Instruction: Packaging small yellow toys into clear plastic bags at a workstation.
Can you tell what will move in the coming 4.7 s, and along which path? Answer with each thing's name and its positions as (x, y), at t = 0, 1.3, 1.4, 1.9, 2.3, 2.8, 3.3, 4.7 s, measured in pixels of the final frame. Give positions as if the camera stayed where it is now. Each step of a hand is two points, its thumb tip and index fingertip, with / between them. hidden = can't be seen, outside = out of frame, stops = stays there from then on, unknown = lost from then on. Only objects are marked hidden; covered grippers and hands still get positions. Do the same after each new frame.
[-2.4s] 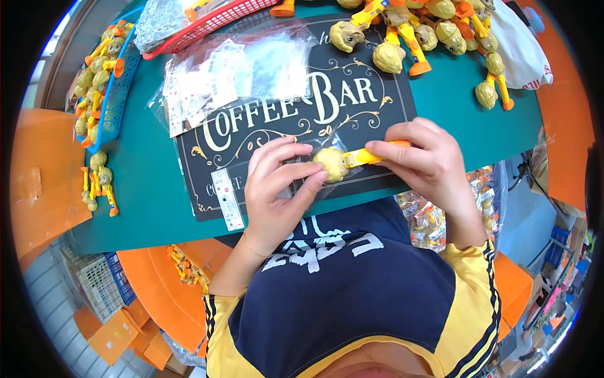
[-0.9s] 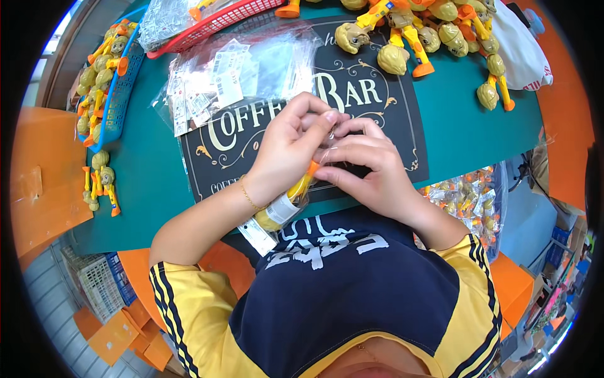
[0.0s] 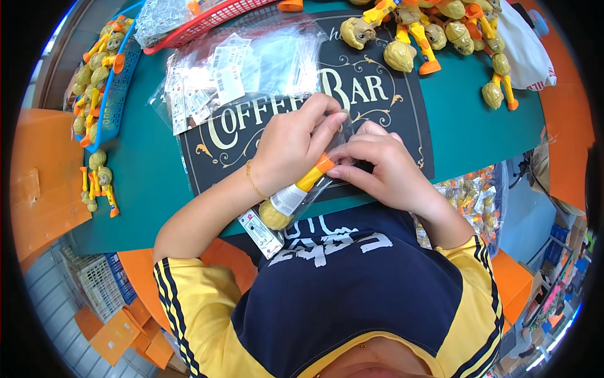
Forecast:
yellow toy figure with orange base: (301, 188) (305, 191) (307, 190) (318, 178) (321, 184) (320, 186) (321, 185) (320, 191)
clear plastic bag with barcode label: (293, 196) (297, 194) (299, 194) (312, 183) (315, 188) (314, 190) (316, 190) (313, 197)
left hand: (342, 121)/(335, 114) (334, 120)/(338, 122) (333, 120)/(339, 122) (298, 87)/(312, 95) (294, 93)/(309, 100) (307, 108)/(318, 109) (301, 97)/(314, 100) (309, 108)/(322, 110)
right hand: (340, 178)/(336, 161) (352, 121)/(353, 112) (380, 111)/(380, 104) (433, 201)/(433, 199) (378, 178)/(373, 141) (337, 175)/(341, 131) (353, 151)/(371, 125) (344, 178)/(354, 129)

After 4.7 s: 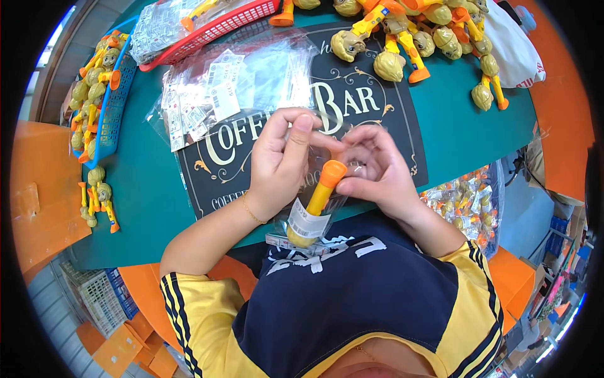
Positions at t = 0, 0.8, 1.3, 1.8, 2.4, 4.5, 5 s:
yellow toy figure with orange base: (317, 202) (316, 195) (320, 192) (318, 183) (320, 184) (325, 178) (321, 175)
clear plastic bag with barcode label: (311, 208) (311, 201) (315, 197) (312, 188) (315, 190) (319, 185) (315, 181)
left hand: (304, 122)/(316, 123) (298, 109)/(313, 115) (319, 126)/(324, 121) (306, 120)/(318, 115) (307, 118)/(320, 106) (313, 120)/(326, 118) (308, 120)/(311, 104)
right hand: (340, 189)/(348, 141) (356, 154)/(355, 135) (363, 145)/(360, 121) (366, 148)/(356, 132) (371, 153)/(363, 146) (388, 147)/(391, 139) (366, 149)/(365, 154)

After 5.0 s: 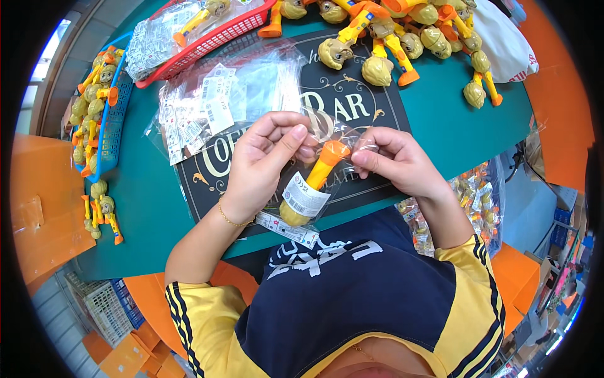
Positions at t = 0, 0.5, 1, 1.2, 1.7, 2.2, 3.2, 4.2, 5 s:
yellow toy figure with orange base: (313, 183) (311, 186) (315, 183) (322, 179) (323, 182) (327, 189) hidden hidden hidden
clear plastic bag with barcode label: (308, 190) (306, 193) (310, 189) (314, 189) (316, 190) (321, 197) hidden hidden hidden
yellow toy figure with orange base: (396, 49) (396, 49) (396, 49) (396, 49) (396, 49) (396, 49) (396, 49) (362, 101) (386, 104)
clear plastic bag with barcode label: hidden hidden hidden hidden hidden hidden (284, 150) (286, 171) (293, 173)
left hand: (298, 131)/(300, 114) (297, 147)/(328, 140) (297, 135)/(312, 106) (281, 123)/(286, 85) (311, 142)/(321, 135) (324, 154)/(329, 143) (309, 157)/(311, 136) (325, 163)/(322, 156) (317, 157)/(317, 150)
right hand: (356, 156)/(356, 161) (355, 162)/(356, 165) (358, 160)/(363, 164) (364, 158)/(365, 161) (368, 158)/(365, 150) (329, 129)/(325, 133) (479, 165)/(481, 157) (372, 123)/(356, 121) (389, 136)/(382, 120)

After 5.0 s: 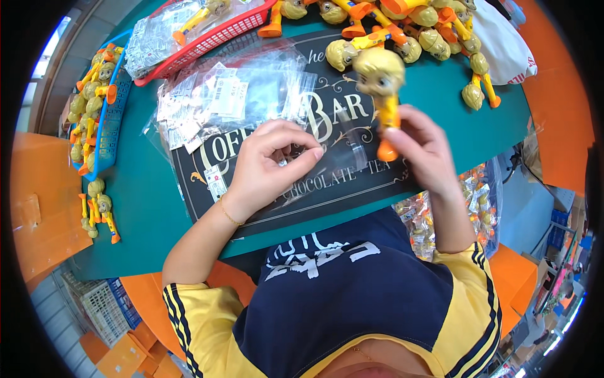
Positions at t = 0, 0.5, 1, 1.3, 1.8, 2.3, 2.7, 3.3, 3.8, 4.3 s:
yellow toy figure with orange base: (385, 104) (368, 154) (345, 153) (331, 154) (324, 159) (320, 161) (315, 161) (309, 181) (288, 206) (293, 200)
clear plastic bag with barcode label: (291, 173) (287, 172) (264, 189) (282, 186) (293, 195) (294, 198) (294, 199) (295, 199) (286, 209) (291, 203)
left hand: (315, 157)/(315, 149) (334, 171)/(334, 161) (314, 147)/(309, 149) (322, 130)/(322, 132) (315, 132)/(314, 134) (309, 131)/(311, 132) (306, 131)/(308, 133) (300, 126)/(303, 127) (308, 135)/(308, 134) (305, 131)/(307, 131)
right hand: (387, 136)/(380, 120) (390, 158)/(383, 139) (371, 151)/(360, 135) (362, 148)/(351, 131) (360, 141)/(356, 119) (346, 158)/(348, 130) (349, 165)/(335, 155) (341, 178)/(336, 138) (336, 181)/(336, 167) (345, 178)/(336, 153)

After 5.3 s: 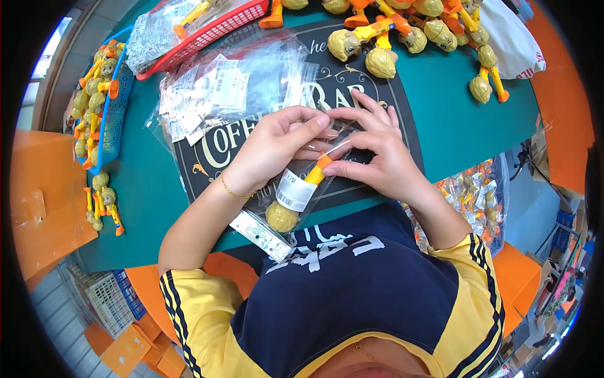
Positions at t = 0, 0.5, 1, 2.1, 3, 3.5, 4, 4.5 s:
yellow toy figure with orange base: (302, 192) (306, 195) (308, 196) (318, 181) (323, 194) (318, 192) (321, 185) (322, 184)
clear plastic bag with barcode label: (296, 194) (299, 198) (304, 198) (311, 186) (315, 199) (311, 199) (315, 191) (317, 191)
left hand: (319, 118)/(329, 123) (320, 129)/(334, 119) (322, 127)/(337, 114) (295, 102)/(316, 95) (306, 121)/(326, 117) (306, 124)/(325, 116) (295, 115)/(311, 106) (291, 114)/(304, 102)
right hand: (334, 173)/(338, 152) (340, 123)/(339, 113) (406, 118)/(407, 104) (401, 173)/(401, 160) (347, 184)/(334, 131) (345, 170)/(354, 134) (363, 148)/(362, 144) (356, 141)/(357, 135)

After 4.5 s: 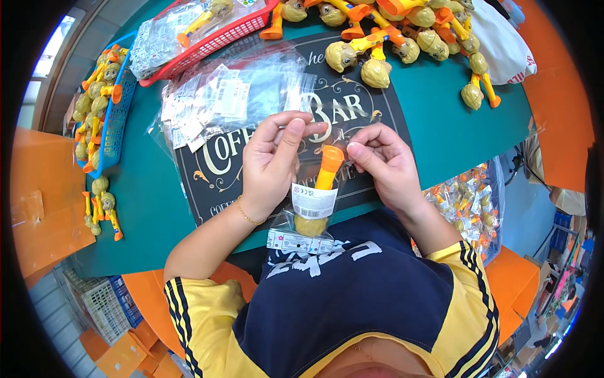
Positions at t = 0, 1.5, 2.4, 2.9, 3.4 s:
yellow toy figure with orange base: (321, 189) (332, 184) (331, 191) (334, 192) (336, 187)
clear plastic bag with barcode label: (316, 196) (327, 193) (325, 197) (328, 198) (331, 192)
left hand: (292, 122)/(304, 110) (300, 127)/(302, 130) (310, 124)/(324, 126) (324, 140)/(325, 147) (308, 127)/(319, 135)
right hand: (354, 148)/(355, 142) (374, 149)/(370, 156) (375, 159)/(369, 166) (380, 162)/(373, 167) (376, 159)/(369, 151)

